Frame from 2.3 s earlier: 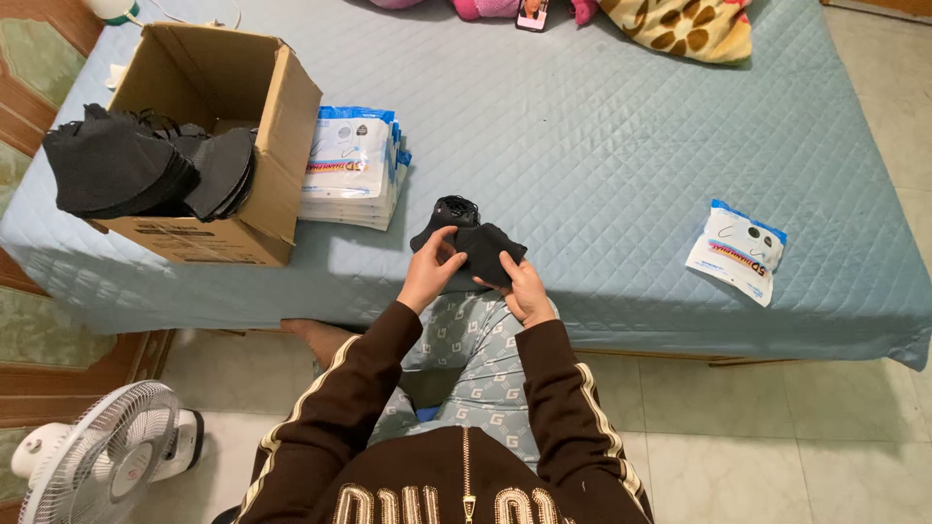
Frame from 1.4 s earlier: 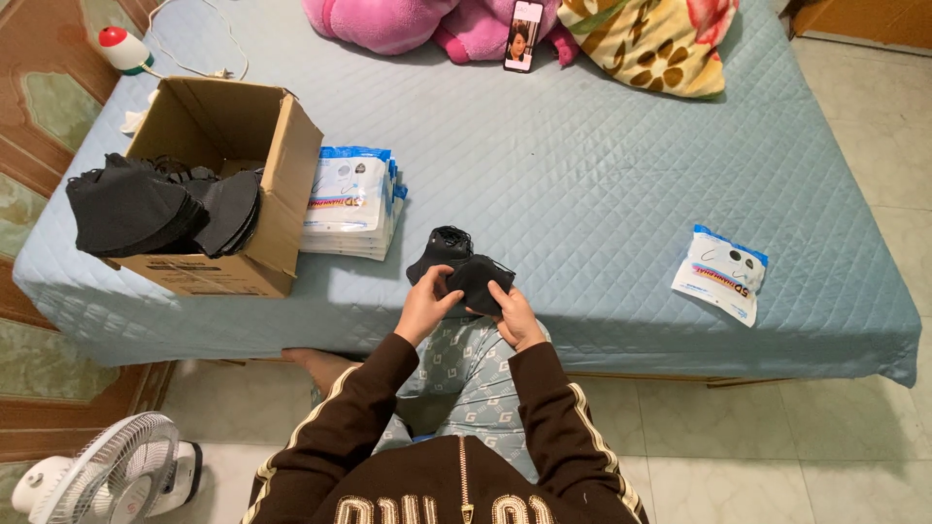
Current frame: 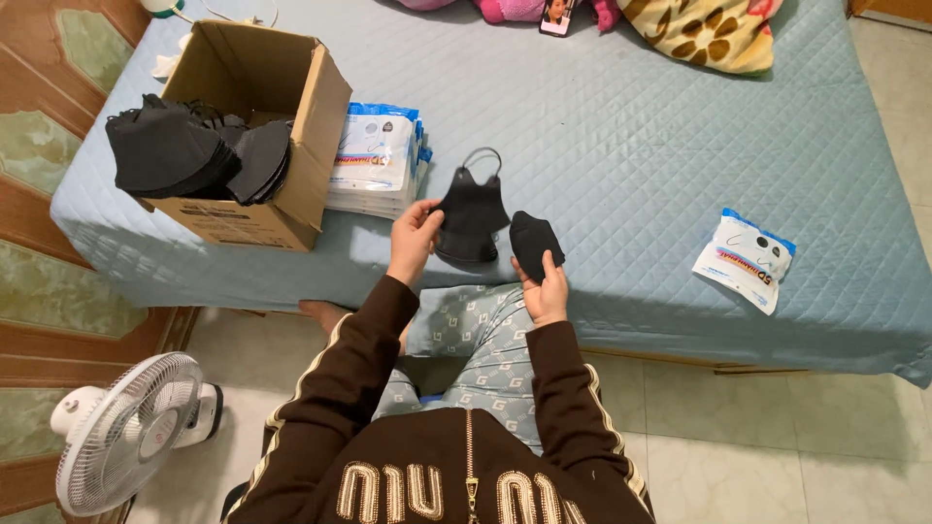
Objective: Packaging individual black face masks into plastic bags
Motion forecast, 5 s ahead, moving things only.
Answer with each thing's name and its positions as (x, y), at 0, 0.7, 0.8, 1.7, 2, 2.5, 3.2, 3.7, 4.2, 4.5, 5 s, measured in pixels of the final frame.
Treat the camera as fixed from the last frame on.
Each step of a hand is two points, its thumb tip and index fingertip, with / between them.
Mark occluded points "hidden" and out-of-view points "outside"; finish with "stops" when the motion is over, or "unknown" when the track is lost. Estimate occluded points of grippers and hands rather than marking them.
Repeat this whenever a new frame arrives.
small bunch of black face masks: (534, 245) (525, 246) (524, 246) (513, 251) (506, 248) (505, 250) (503, 258) (527, 239) (526, 240) stops
black face mask: (472, 208) (465, 238) (465, 238) hidden hidden hidden hidden hidden hidden hidden hidden
black face mask: hidden hidden hidden hidden hidden hidden (489, 250) (464, 210) (462, 238) (463, 237) hidden
left hand: (439, 214)/(441, 204) (428, 231)/(431, 230) (426, 233)/(429, 232) (448, 239)/(450, 226) (477, 250)/(472, 223) (479, 257)/(472, 225) (471, 262)/(469, 258) (441, 222)/(441, 213) (438, 250)/(430, 231) (428, 236)/(423, 231) (425, 233)/(427, 232)
right hand: (547, 248)/(543, 242) (541, 247)/(534, 240) (541, 246)/(533, 241) (541, 248)/(517, 240) (533, 247)/(514, 236) (527, 248)/(511, 242) (521, 252)/(511, 245) (538, 246)/(536, 239) stops

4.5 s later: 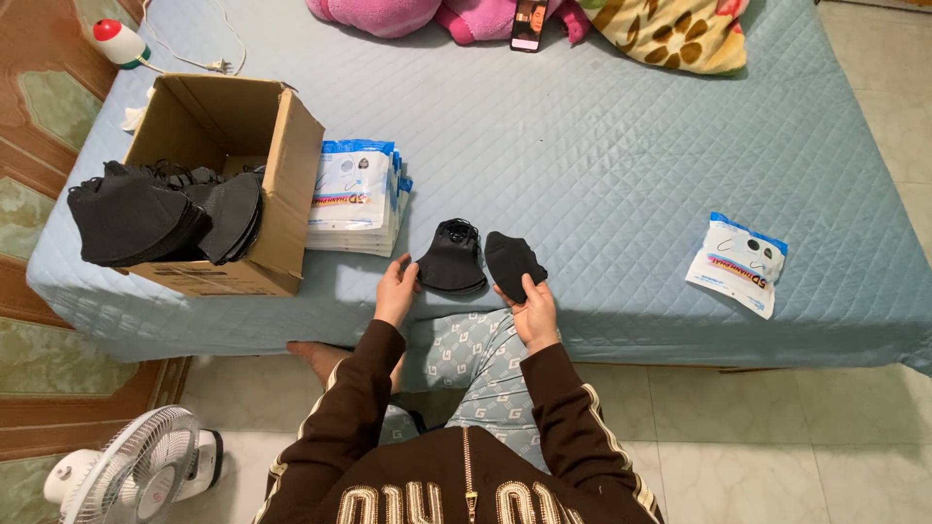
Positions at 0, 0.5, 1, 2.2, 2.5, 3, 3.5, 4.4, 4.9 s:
small bunch of black face masks: (513, 265) (509, 266) (509, 266) (507, 266) (506, 266) (506, 267) (500, 269) (484, 279) (489, 283)
left hand: (415, 264)/(410, 256) (411, 262)/(413, 259) (412, 264)/(416, 260) (413, 266)/(416, 263) (413, 267)/(416, 263) (413, 267)/(415, 263) (426, 267)/(425, 250) (462, 276)/(463, 266) (446, 270)/(446, 267)
right hand: (526, 272)/(521, 263) (522, 271)/(519, 262) (520, 274)/(518, 262) (518, 275)/(516, 264) (517, 275)/(516, 264) (518, 276)/(516, 264) (503, 281)/(508, 266) (485, 289)/(488, 272) (495, 282)/(495, 267)

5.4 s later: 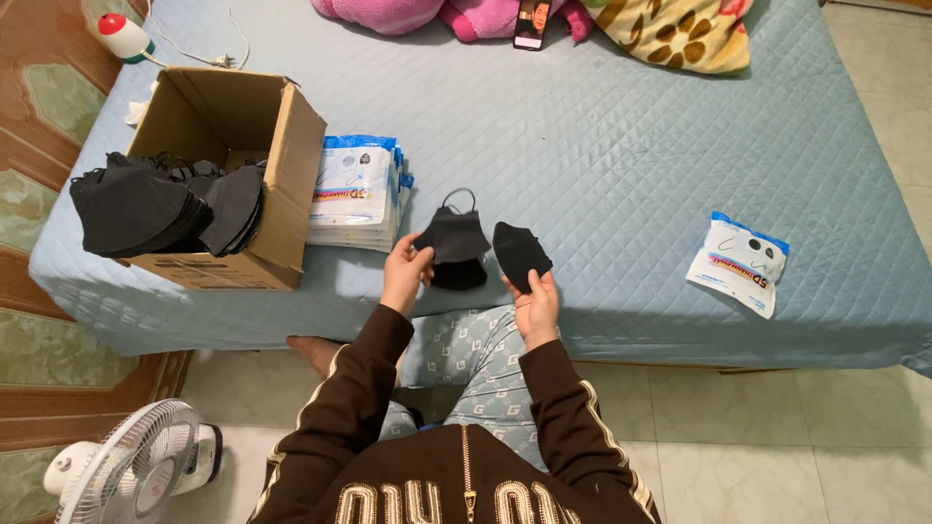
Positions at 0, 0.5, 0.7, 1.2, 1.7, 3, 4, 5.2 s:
small bunch of black face masks: (520, 256) (513, 258) (510, 259) (508, 261) (505, 263) (472, 285) hidden hidden
black face mask: (453, 234) (451, 256) (447, 258) (447, 258) (447, 258) hidden hidden hidden
left hand: (429, 251)/(423, 237) (422, 256)/(415, 251) (407, 253)/(410, 256) (407, 255)/(411, 256) (408, 257)/(411, 256) (456, 277)/(460, 268) (443, 256)/(426, 245) (466, 269)/(457, 258)
right hand: (533, 268)/(533, 257) (526, 269)/(527, 261) (524, 269)/(524, 261) (523, 269)/(521, 259) (519, 271)/(517, 259) (489, 285)/(487, 268) (489, 273)/(499, 253) (472, 277)/(475, 271)

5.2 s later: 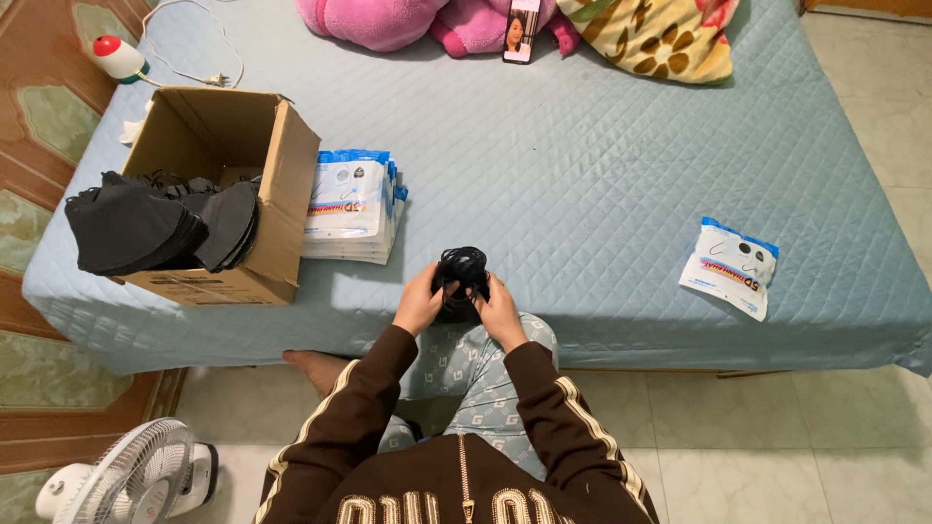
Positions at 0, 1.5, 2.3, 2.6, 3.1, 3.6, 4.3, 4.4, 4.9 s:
stack of black face masks: (460, 282) (448, 345) (405, 292) (399, 301) (408, 292) stops
white and blue plastic mask bag: (347, 194) (347, 194) (347, 194) (347, 194) (360, 183) (471, 219) (470, 253) (469, 252) (471, 244)
left hand: (461, 279)/(452, 268) (464, 335)/(455, 288) (419, 282)/(403, 272) (419, 281)/(405, 272) (415, 285)/(401, 282) (418, 283)/(402, 275) (416, 283)/(399, 271) (418, 282)/(399, 270) (408, 285)/(391, 275)
right hand: (468, 287)/(471, 280) (455, 324)/(451, 318) (407, 254)/(406, 245) (365, 243)/(356, 224) (394, 208)/(391, 202) (511, 242)/(515, 240) (504, 269)/(493, 241) (500, 265)/(489, 251) (481, 268)/(482, 265)

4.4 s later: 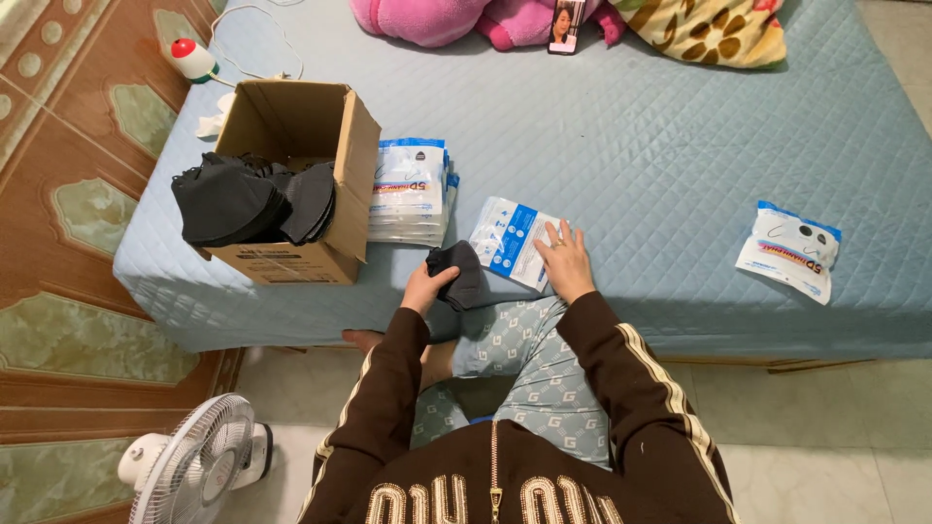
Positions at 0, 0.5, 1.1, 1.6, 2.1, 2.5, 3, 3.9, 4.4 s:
stack of black face masks: (459, 275) (455, 280) (479, 307) (480, 311) (478, 309) (480, 311) (481, 317) (487, 312) (479, 315)
white and blue plastic mask bag: (515, 242) (517, 234) (528, 253) (529, 254) (529, 256) (524, 249) (511, 251) (486, 256) (483, 255)
left hand: (468, 269)/(447, 260) (459, 272)/(441, 264) (485, 300)/(480, 289) (489, 303)/(476, 274) (478, 298)/(471, 269) (482, 296)/(476, 267) (488, 290)/(482, 289) (504, 307)/(489, 294) (478, 298)/(469, 288)
right hand: (545, 255)/(535, 241) (526, 258)/(527, 255) (501, 276)/(508, 276) (499, 278)/(512, 279) (495, 275)/(512, 278) (495, 272)/(503, 275) (480, 283)/(489, 284) (488, 286)/(500, 293) (474, 301)/(484, 294)

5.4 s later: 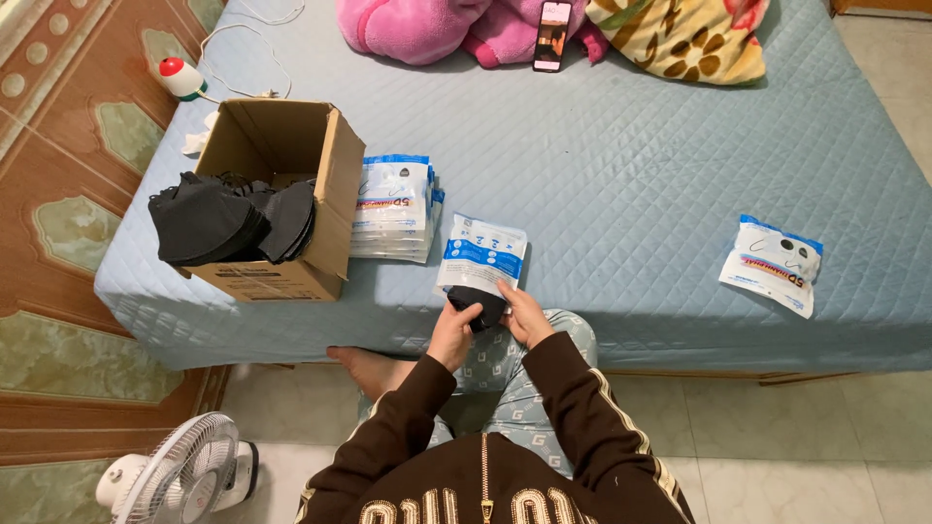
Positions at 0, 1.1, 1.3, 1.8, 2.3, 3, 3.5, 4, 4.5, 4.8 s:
stack of black face masks: (476, 306) (476, 296) (475, 295) (470, 284) hidden hidden hidden hidden hidden hidden
white and blue plastic mask bag: (482, 258) (486, 262) (486, 262) (489, 262) (480, 264) (461, 262) (486, 277) (577, 242) (676, 247) (680, 248)
left hand: (485, 297)/(472, 281) (476, 294)/(471, 292) (475, 294)/(466, 298) (474, 290)/(471, 289) (479, 298)/(481, 301) (455, 279)/(452, 280) (516, 318)/(517, 313) (502, 322)/(511, 315) (493, 330)/(502, 298) (491, 332)/(501, 297)
right hand: (495, 279)/(492, 282) (505, 267)/(486, 285) (498, 274)/(489, 283) (487, 284)/(485, 292) (475, 291)/(473, 297) (482, 298)/(470, 310) (519, 291)/(509, 291) (596, 262)/(595, 260) (717, 272)/(702, 277) (742, 281)/(713, 277)

